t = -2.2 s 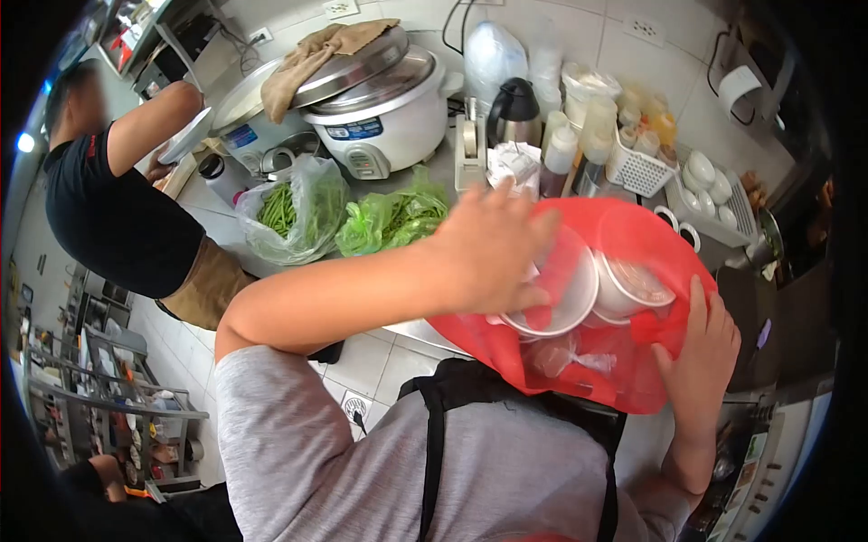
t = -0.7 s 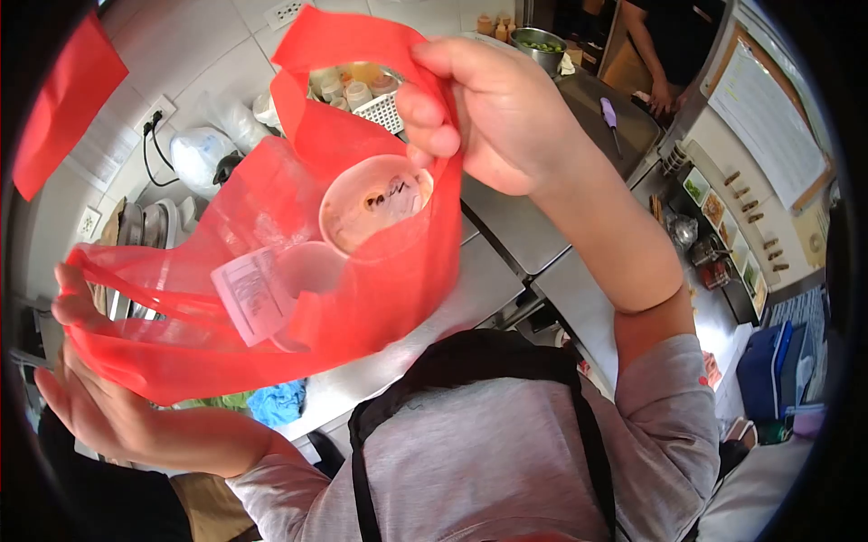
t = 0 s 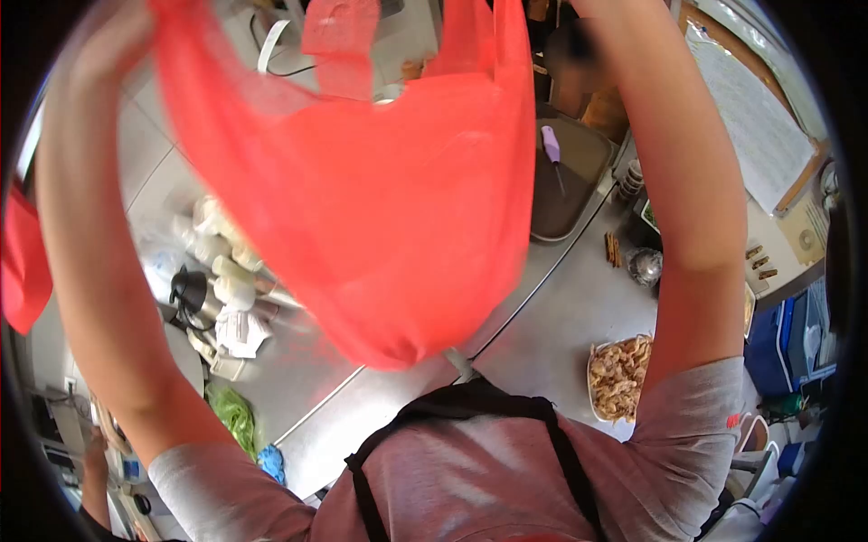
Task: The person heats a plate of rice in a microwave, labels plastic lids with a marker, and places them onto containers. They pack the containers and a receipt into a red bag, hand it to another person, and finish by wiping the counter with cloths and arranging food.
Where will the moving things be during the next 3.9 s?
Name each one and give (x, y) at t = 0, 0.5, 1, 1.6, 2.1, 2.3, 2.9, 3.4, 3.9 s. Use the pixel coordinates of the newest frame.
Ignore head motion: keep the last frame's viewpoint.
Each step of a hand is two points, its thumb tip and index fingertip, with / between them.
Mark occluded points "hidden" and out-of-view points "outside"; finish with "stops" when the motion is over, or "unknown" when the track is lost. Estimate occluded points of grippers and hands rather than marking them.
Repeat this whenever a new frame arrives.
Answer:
red bag with takeout containers: (410, 207) (515, 117) (489, 122) stops
purple long-neck lighter: (552, 149) (552, 149) (552, 149) (552, 149) (552, 149) (552, 149) (552, 149) (552, 149) (631, 279)

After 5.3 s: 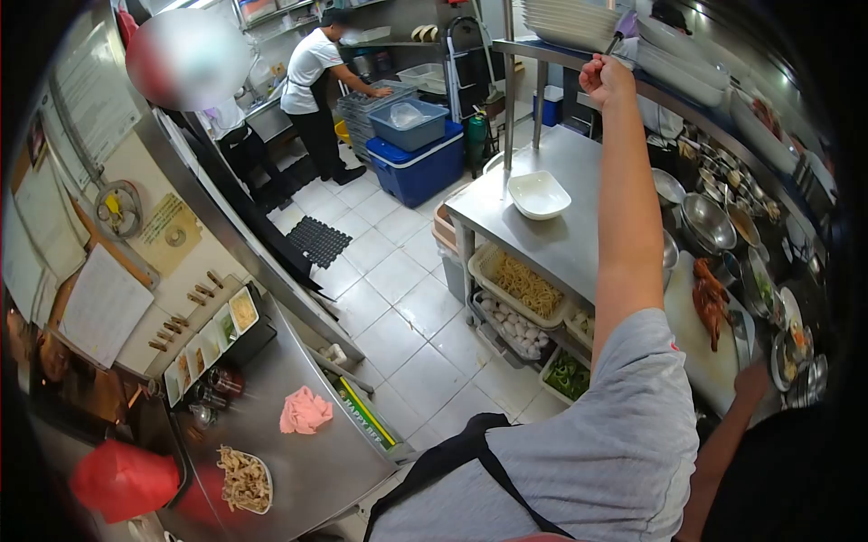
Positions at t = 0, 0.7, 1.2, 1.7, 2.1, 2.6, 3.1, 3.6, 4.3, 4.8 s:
pink cloth: (305, 411) (305, 411) (305, 411) (292, 414) (176, 456) (222, 462) (354, 358) (245, 409) (252, 427) (252, 427)
white dish of fried food: (245, 480) (245, 480) (245, 480) (245, 480) (245, 480) (245, 480) (245, 480) (252, 485) (231, 502) (235, 501)
left hand: (325, 541)/outside outside outside outside outside outside (258, 516)/(255, 509) (253, 508)/(243, 501) (220, 519)/(216, 508) (264, 524)/(219, 514)
right hand: (598, 56)/(593, 54) (605, 51)/(596, 50) (358, 242)/(353, 233) (294, 415)/(290, 411) (176, 455)/(173, 460) (223, 463)/(225, 466) (333, 381)/(338, 378) (243, 431)/(238, 430) (221, 485)/(216, 491) (216, 479)/(211, 466)

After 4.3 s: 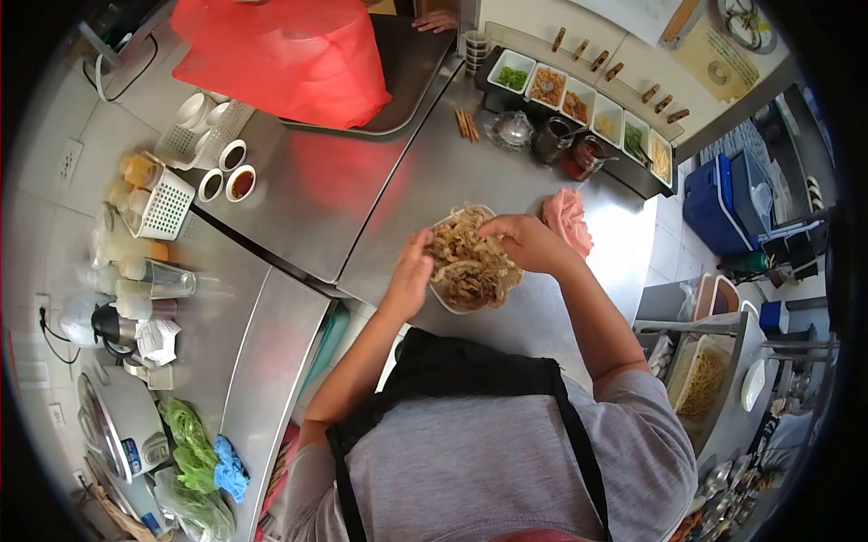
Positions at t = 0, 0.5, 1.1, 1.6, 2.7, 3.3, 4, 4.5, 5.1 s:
white dish of fried food: (473, 260) (469, 258) (470, 225) stops
left hand: (429, 258)/(422, 229) (476, 322)/(433, 250) (474, 285)/(423, 238) (455, 296)/(424, 254) (447, 305)/(422, 268) (441, 261)/(405, 227) (451, 266)/(418, 232) (448, 259)/(435, 251) (448, 258)/(439, 250)
right hand: (505, 243)/(483, 234) (505, 228)/(493, 195) (564, 109)/(584, 95) (372, 56)/(382, 11) (292, 41)/(277, 16) (507, 261)/(523, 232) (513, 260)/(520, 246) (514, 253)/(517, 245) (559, 225)/(569, 201)

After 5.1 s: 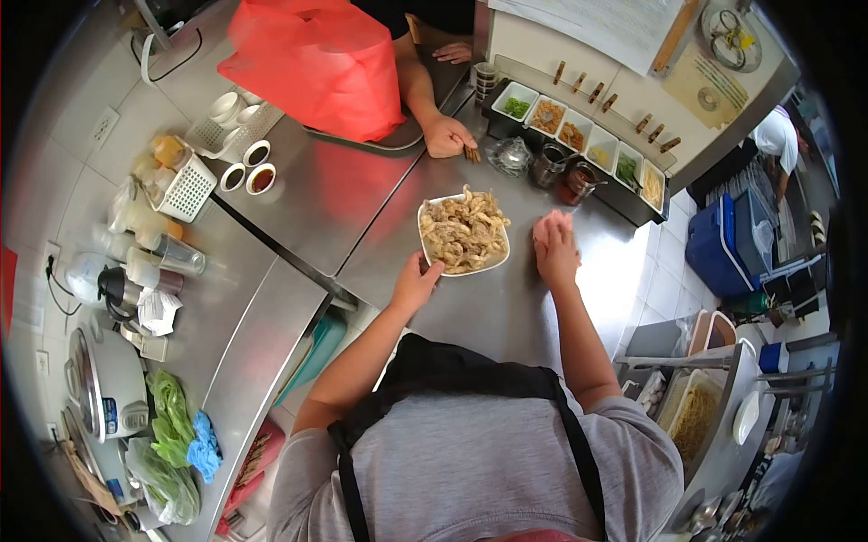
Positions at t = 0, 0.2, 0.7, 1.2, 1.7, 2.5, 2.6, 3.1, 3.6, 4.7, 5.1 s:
pink cloth: (555, 237) (521, 239) (641, 72) (526, 129) (589, 239) (564, 226) (551, 203) (524, 211) stops
white dish of fried food: (464, 232) (464, 232) (466, 214) stops
piece of fried food: hidden hidden (526, 186) (526, 186) (544, 179) hidden hidden hidden hidden hidden hidden
wooden clothespin: (476, 153) (476, 153) (476, 153) (476, 153) (476, 153) (476, 153) (476, 153) (476, 153) (473, 138) (524, 63) (527, 57)
left hand: (439, 262)/(432, 256) (440, 262)/(438, 257) (435, 253)/(440, 252) (397, 294)/(405, 288) (401, 294)/(409, 291) (406, 288)/(414, 287) (412, 277)/(420, 278) (390, 258)/(387, 250) (391, 258)/(390, 255) (393, 258)/(394, 256) unknown
right hand: (546, 241)/(556, 219) (525, 240)/(525, 236) (635, 57)/(632, 46) (525, 112)/(521, 108) (534, 196)/(531, 186) (564, 228)/(562, 215) (550, 211)/(546, 197) (490, 158)/(498, 154) (484, 148)/(489, 144) (530, 55)/(532, 55) (450, 146)/(456, 138)

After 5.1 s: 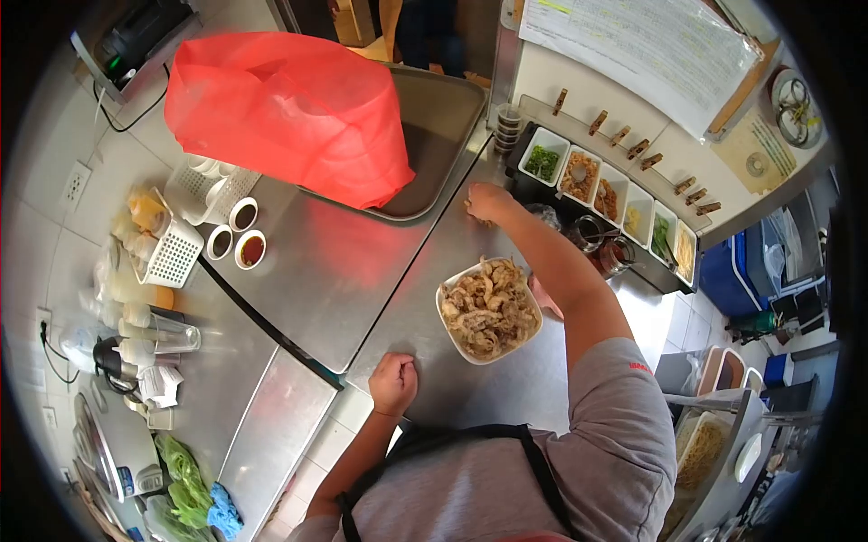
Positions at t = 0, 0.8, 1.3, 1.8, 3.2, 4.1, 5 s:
pink cloth: (542, 297) (542, 297) (542, 297) (503, 198) (584, 336) (574, 368) (574, 368)
white dish of fried food: (488, 310) (488, 310) (488, 310) (488, 310) (490, 308) (496, 289) (496, 289)
wooden clothespin: (476, 211) (682, 178) (673, 174) (673, 174) hidden hidden hidden
right hand: (467, 210)/(473, 197) (691, 176)/(693, 174) (586, 267)/(576, 254) (511, 196)/(503, 184) (590, 332)/(583, 317) (447, 449)/(438, 410) (219, 525)/(216, 529)

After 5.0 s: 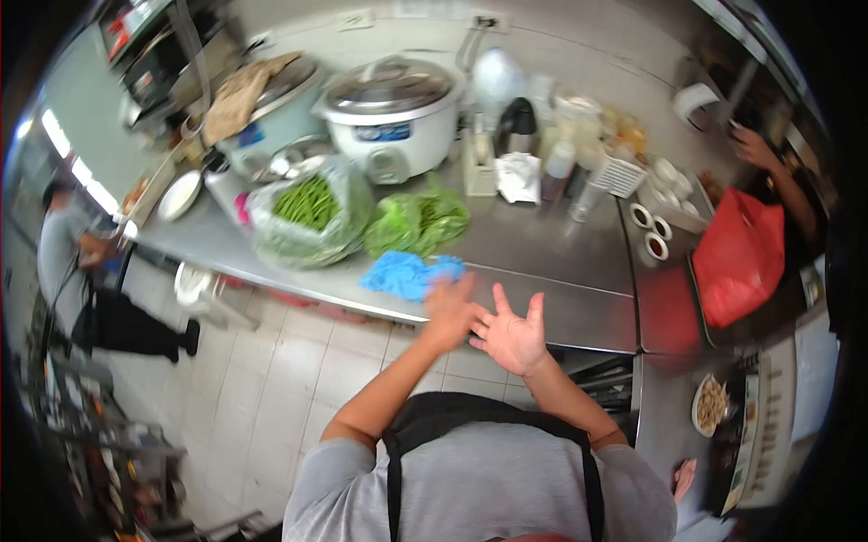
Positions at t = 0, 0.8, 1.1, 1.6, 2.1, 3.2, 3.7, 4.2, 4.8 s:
blue cloth: (407, 275) (526, 255) (562, 261) (550, 264) (569, 258) (363, 268) (287, 367) (468, 260) (493, 261)
left hand: (474, 310)/(466, 279) (554, 266)/(553, 256) (594, 268)/(590, 259) (583, 256)/(579, 251) (589, 265)/(585, 243) (374, 271)/(358, 256) (269, 337)/(266, 345) (468, 259)/(444, 242) (567, 253)/(559, 224)
right hand: (546, 294)/(490, 282) (569, 238)/(540, 241) (605, 227)/(577, 233) (575, 255)/(568, 245) (578, 269)/(571, 257) (469, 309)/(467, 290) (486, 313)/(481, 292) (570, 348)/(546, 339) (662, 285)/(656, 280)

